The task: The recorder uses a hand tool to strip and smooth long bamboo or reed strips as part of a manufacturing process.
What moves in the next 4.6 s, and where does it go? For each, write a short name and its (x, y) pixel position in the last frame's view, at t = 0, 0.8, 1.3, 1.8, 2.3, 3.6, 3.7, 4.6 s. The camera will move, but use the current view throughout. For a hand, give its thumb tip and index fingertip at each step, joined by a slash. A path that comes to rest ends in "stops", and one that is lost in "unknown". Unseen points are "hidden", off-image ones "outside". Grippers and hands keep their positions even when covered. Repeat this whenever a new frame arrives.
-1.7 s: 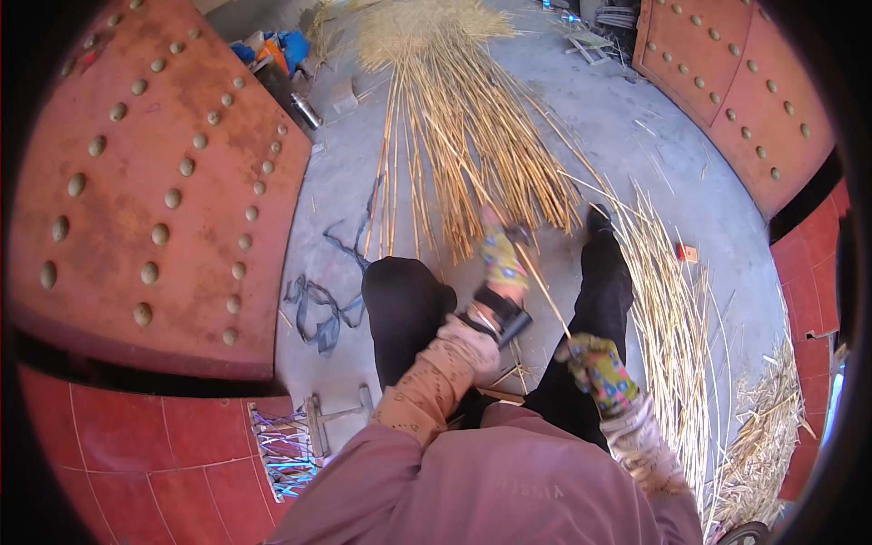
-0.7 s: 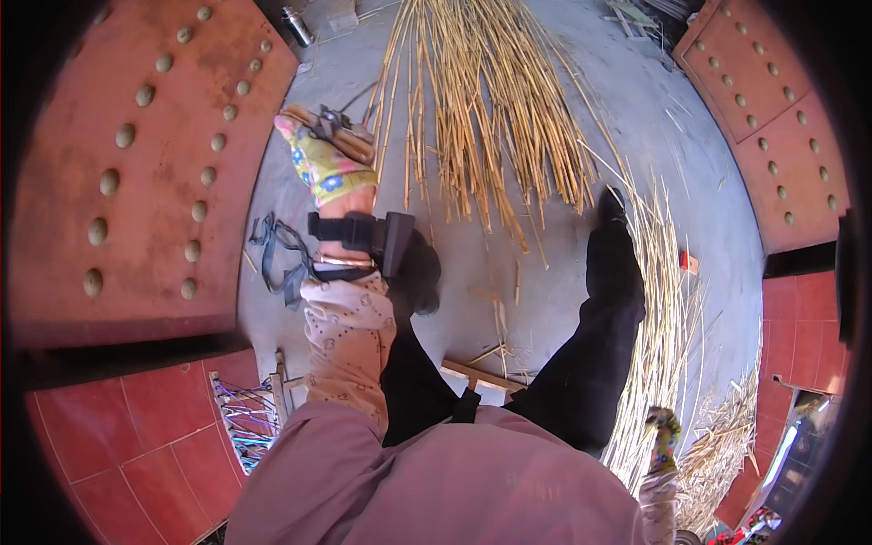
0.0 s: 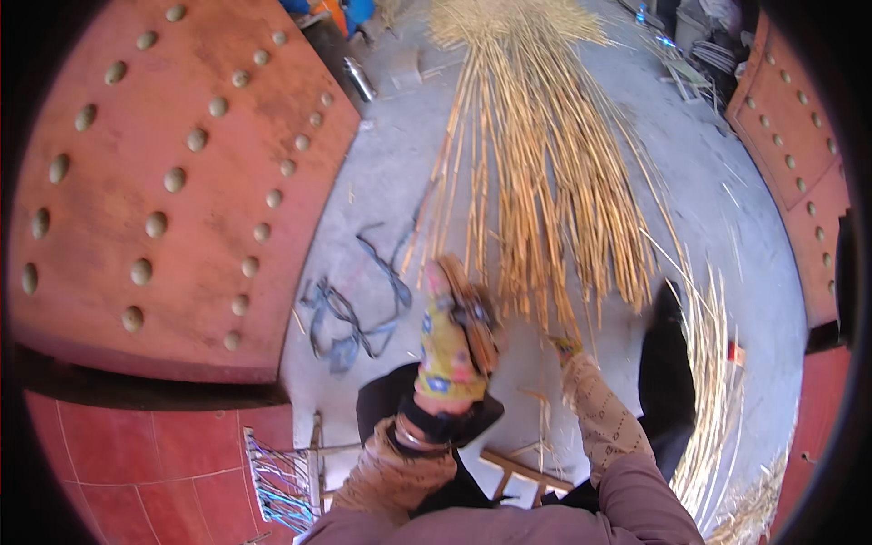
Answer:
wooden and metal stripping tool: (470, 311) (459, 319) (498, 320) (560, 374) (535, 470) (552, 511) (551, 510) (607, 361)
long reed stalk: hidden hidden (585, 208) (564, 281) (650, 264) (741, 267) (736, 269) (564, 204)
left hand: (437, 279)/(478, 295) (431, 295)/(476, 294) (440, 282)/(488, 298) (553, 335)/(573, 358) (536, 446)/(559, 463) (568, 505)/(559, 502) (565, 499)/(560, 498) (578, 326)/(599, 338)
right hand: (552, 337)/(553, 335) (552, 324)/(552, 321) (565, 311)/(562, 303) (576, 455)/(555, 445) (654, 250)/(630, 252) (727, 258)/(715, 272) (727, 259)/(714, 273) (599, 430)/(584, 433)

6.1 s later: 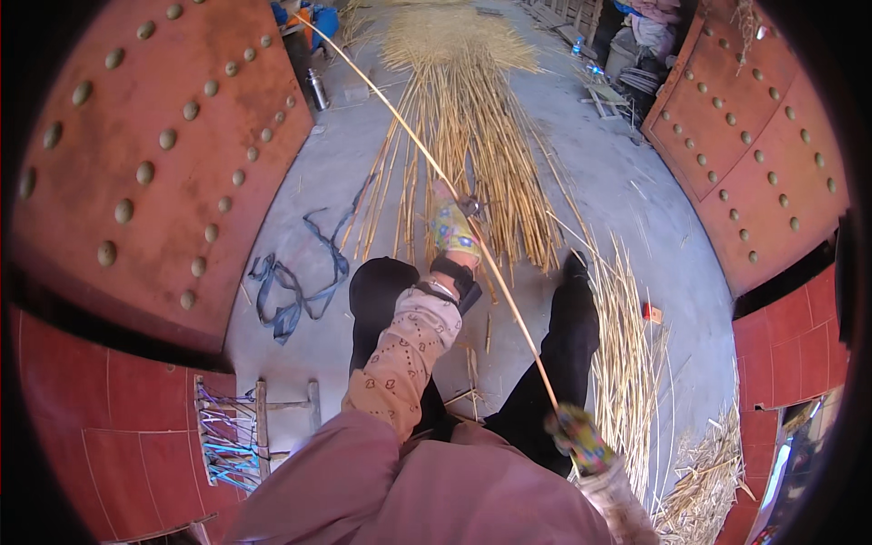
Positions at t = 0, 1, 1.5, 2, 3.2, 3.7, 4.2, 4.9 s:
wooden and metal stripping tool: (466, 207) (524, 283) (529, 297) (521, 285) (427, 221) (408, 230) (362, 216) (438, 237)
long reed stalk: (461, 207) (518, 274) (535, 313) (538, 333) hidden hidden hidden hidden
left hand: (463, 209)/(481, 218) (506, 261)/(526, 277) (504, 271)/(521, 292) (492, 260)/(510, 278) (407, 195)/(431, 223) (387, 202)/(413, 219) (343, 199)/(369, 204) (420, 201)/(442, 222)
right hand: (563, 412)/(553, 420) (554, 346)/(540, 360) (566, 398)/(548, 405) (575, 431)/(557, 433) (482, 286)/(480, 284) (449, 257)/(442, 260) (439, 330)/(442, 320) (509, 253)/(500, 260)

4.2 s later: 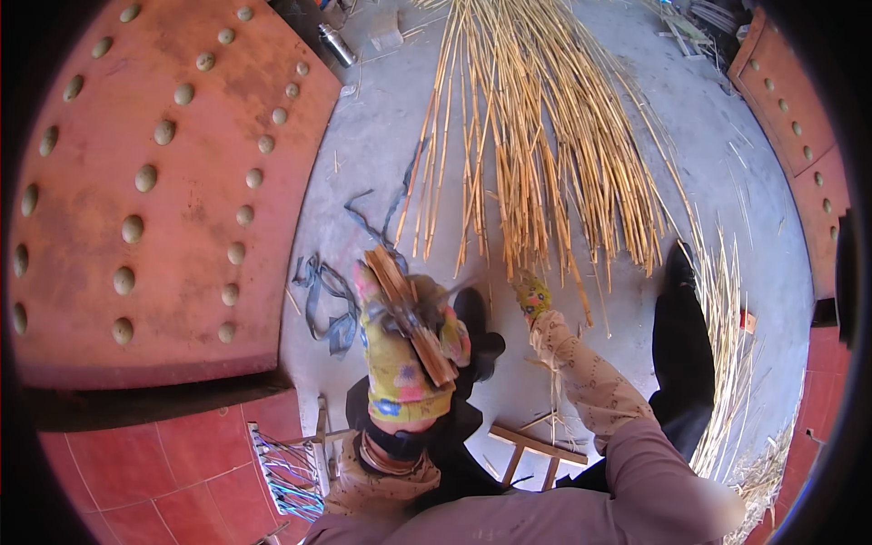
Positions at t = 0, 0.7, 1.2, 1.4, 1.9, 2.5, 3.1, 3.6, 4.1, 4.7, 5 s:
wooden and metal stripping tool: (410, 317) (544, 306) (592, 374) (598, 394) (584, 466) (576, 500) (580, 519) outside (631, 474) (701, 371) (695, 325)
long reed stalk: hidden (610, 155) (670, 225) (664, 300) (696, 310) (745, 337) (757, 369) (740, 401) (718, 359) (717, 182) (688, 254)
left hand: (373, 287)/(422, 290) (515, 249)/(549, 276) (594, 336)/(607, 355) (608, 362)/(622, 366) (597, 439)/(607, 451) (597, 455)/(594, 480) (614, 478)/(603, 499) (594, 522)/(590, 518) (647, 426)/(633, 464) (697, 320)/(700, 349) (678, 277)/(690, 307)
right hand: (530, 334)/(535, 321) (633, 290)/(620, 298) (655, 357)/(640, 356) (604, 460)/(585, 441) (705, 294)/(683, 309) (758, 303)/(733, 314) (760, 339)/(741, 350) (773, 331)/(757, 328) (742, 310)/(719, 325) (684, 412)/(666, 421) (660, 512)/(646, 516)

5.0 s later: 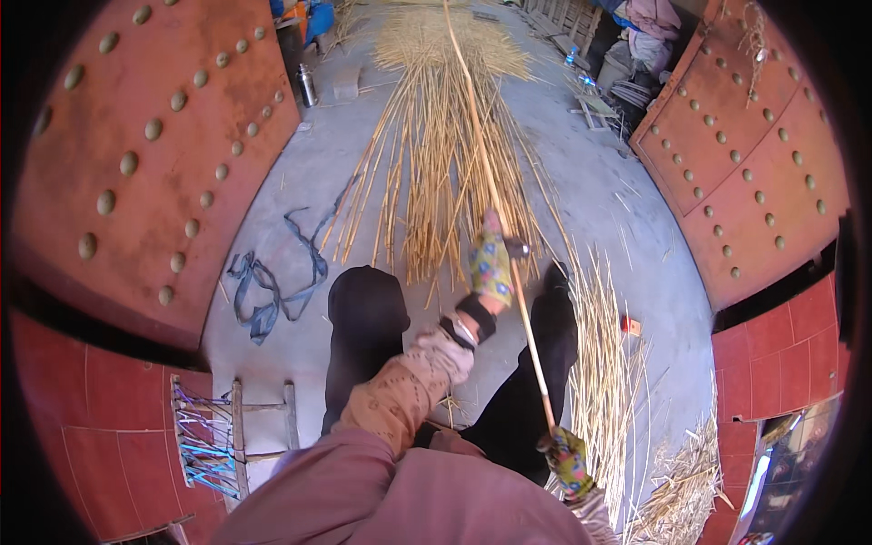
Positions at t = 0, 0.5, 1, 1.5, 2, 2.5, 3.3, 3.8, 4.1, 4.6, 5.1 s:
wooden and metal stripping tool: (512, 248) (508, 261) (514, 296) (472, 280) (449, 258) (430, 220) (391, 235) (389, 245) (443, 306) (453, 372) (454, 373)
long reed stalk: (496, 204) (480, 199) (493, 246) (471, 287) (480, 329) (493, 378) hidden hidden hidden hidden hidden
long reed stalk: hidden hidden hidden hidden hidden hidden hidden (449, 200) (472, 202) (542, 202) (513, 232)
left hand: (490, 216)/(507, 239) (479, 232)/(500, 252) (490, 264)/(510, 280) (447, 258)/(465, 275) (424, 240)/(441, 257) (409, 194)/(425, 212) (371, 208)/(395, 235) (367, 214)/(398, 234) (430, 270)/(443, 294) (452, 334)/(472, 354) (468, 363)/(466, 376)
right hand: (556, 431)/(545, 441) (525, 330)/(520, 343) (525, 350)/(513, 367) (539, 423)/(513, 438) (540, 467)/(530, 478) (520, 452)/(508, 452) (428, 310)/(427, 306) (434, 287)/(430, 282) (454, 291)/(443, 285) (545, 193)/(528, 194) (508, 249)/(486, 258)

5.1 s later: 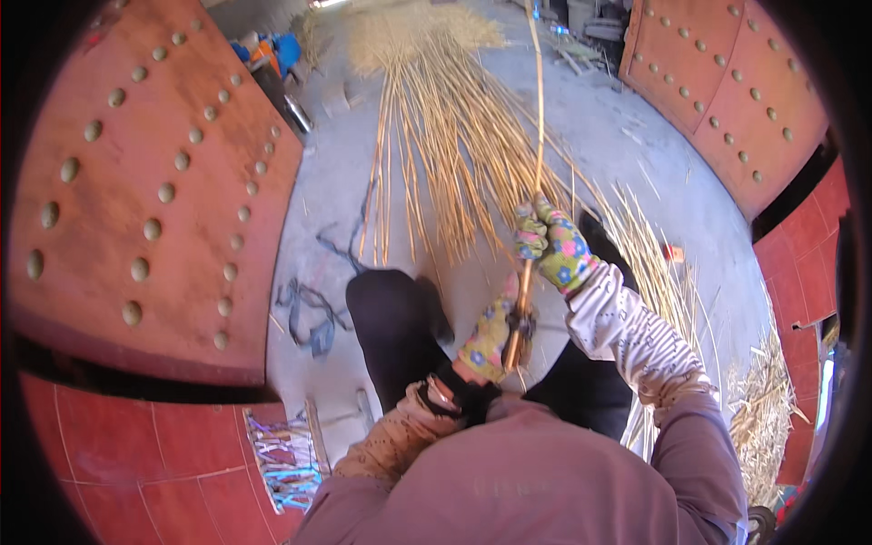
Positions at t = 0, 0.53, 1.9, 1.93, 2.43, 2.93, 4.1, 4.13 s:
wooden and metal stripping tool: (519, 323) (536, 278) (481, 189) (460, 187) (516, 231) (543, 236) (440, 200) (436, 201)
long reed stalk: (538, 177) (543, 144) (458, 168) (450, 179) (523, 243) (561, 272) hidden hidden
left hand: (529, 308)/(531, 325) (543, 255)/(545, 288) (459, 179)/(485, 189) (442, 174)/(470, 183) (485, 211)/(507, 222) (499, 215)/(521, 229) (413, 179)/(444, 194) (411, 178)/(442, 194)
right hand: (539, 197)/(521, 210) (559, 152)/(545, 161) (574, 312)/(563, 318) (587, 341)/(579, 345) (572, 307)/(562, 317) (583, 314)/(570, 322) (543, 240)/(552, 234) (538, 239)/(548, 233)

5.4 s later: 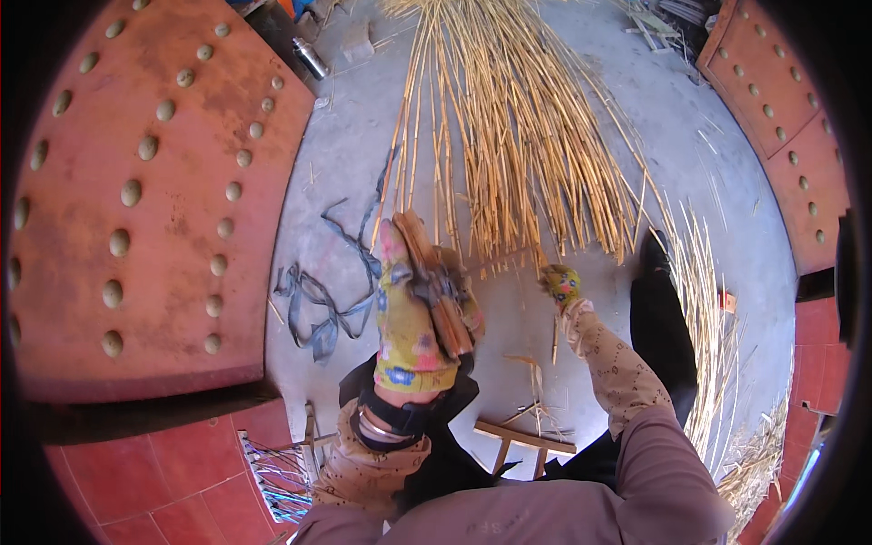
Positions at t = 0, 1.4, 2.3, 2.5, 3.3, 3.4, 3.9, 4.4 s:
wooden and metal stripping tool: (433, 285) (556, 438) (567, 466) (571, 462) (624, 317) (620, 315) (577, 310) (508, 261)
long reed stalk: (519, 163) (625, 258) (696, 265) (687, 255) (575, 136) (562, 147) (543, 271) (533, 326)
left hand: (386, 238)/(444, 263) (560, 420)/(570, 417) (576, 421)/(575, 455) (582, 419)/(581, 444) (589, 268)/(614, 291) (571, 261)/(602, 283) (558, 272)/(595, 293) (479, 238)/(514, 258)
right hand: (551, 271)/(547, 268) (645, 269)/(617, 273) (696, 207)/(672, 223) (694, 175)/(682, 203) (623, 375)/(606, 390) (622, 403)/(608, 418) (634, 457)/(621, 453) (629, 501)/(614, 508)

